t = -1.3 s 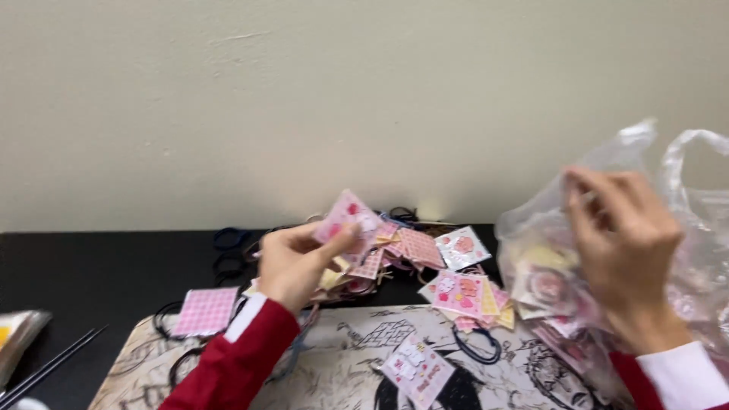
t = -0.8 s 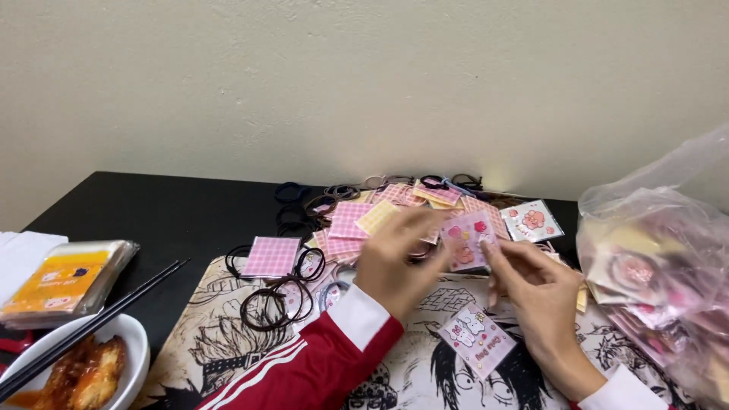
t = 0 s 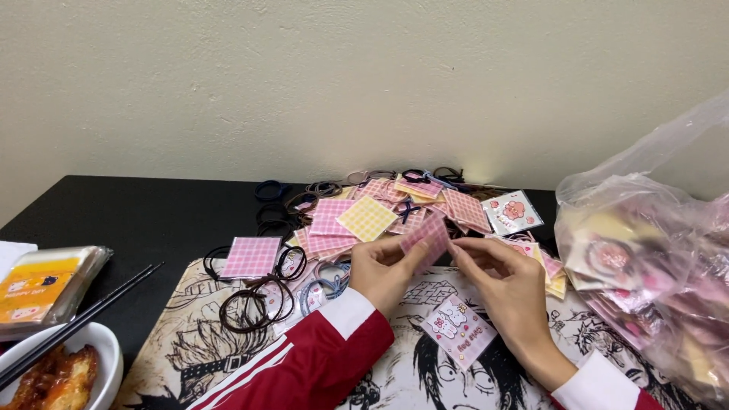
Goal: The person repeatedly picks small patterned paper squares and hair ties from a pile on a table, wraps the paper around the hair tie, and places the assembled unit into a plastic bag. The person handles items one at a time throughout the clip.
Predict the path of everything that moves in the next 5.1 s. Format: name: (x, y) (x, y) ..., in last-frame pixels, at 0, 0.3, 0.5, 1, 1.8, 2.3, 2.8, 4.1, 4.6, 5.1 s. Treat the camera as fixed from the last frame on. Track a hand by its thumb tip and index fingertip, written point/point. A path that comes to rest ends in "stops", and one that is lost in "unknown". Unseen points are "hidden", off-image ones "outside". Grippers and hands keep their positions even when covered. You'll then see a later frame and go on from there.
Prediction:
pink checkered packet: (425, 240) (430, 240) (439, 242) (452, 254) (411, 250) (414, 256) (409, 250) (417, 255) (421, 259) (443, 248)
light blue hair tie: (440, 181) (440, 181) (440, 181) (440, 181) (440, 181) (446, 206) (483, 258) (459, 252) (454, 256) hidden
left hand: (431, 242)/(432, 234) (437, 247)/(440, 235) (441, 254)/(443, 234) (445, 257)/(450, 244) (438, 244)/(438, 244) (438, 253)/(434, 250) (438, 259)/(432, 251) (445, 262)/(442, 248) (451, 269)/(446, 250) (439, 253)/(439, 241)
right hand: (454, 260)/(451, 241) (451, 259)/(443, 242) (452, 257)/(446, 235) (462, 259)/(465, 235) (444, 204)/(433, 191) (443, 222)/(448, 202) (469, 260)/(467, 251) (450, 263)/(448, 247) (444, 261)/(438, 250) (456, 253)/(447, 238)

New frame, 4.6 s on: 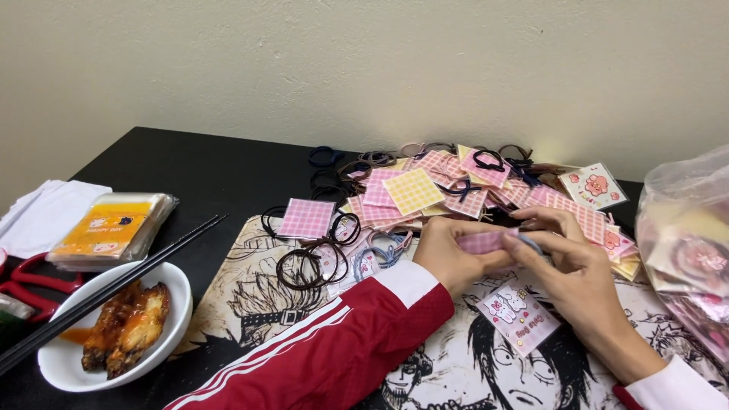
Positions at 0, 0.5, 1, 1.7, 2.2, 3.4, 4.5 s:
pink checkered packet: (486, 243) (511, 233) (519, 233) (520, 235) (514, 243) (518, 238) (505, 248)
left hand: (522, 255)/(515, 235) (509, 237)/(508, 225) (509, 234)/(512, 227) (508, 227)/(514, 223) (523, 263)/(515, 221) (518, 243)/(519, 231) (522, 239)/(515, 233)
right hand: (513, 247)/(506, 234) (526, 240)/(516, 223) (521, 244)/(511, 233) (513, 256)/(505, 234) (547, 239)/(568, 196) (549, 234)/(547, 220) (535, 246)/(526, 234)

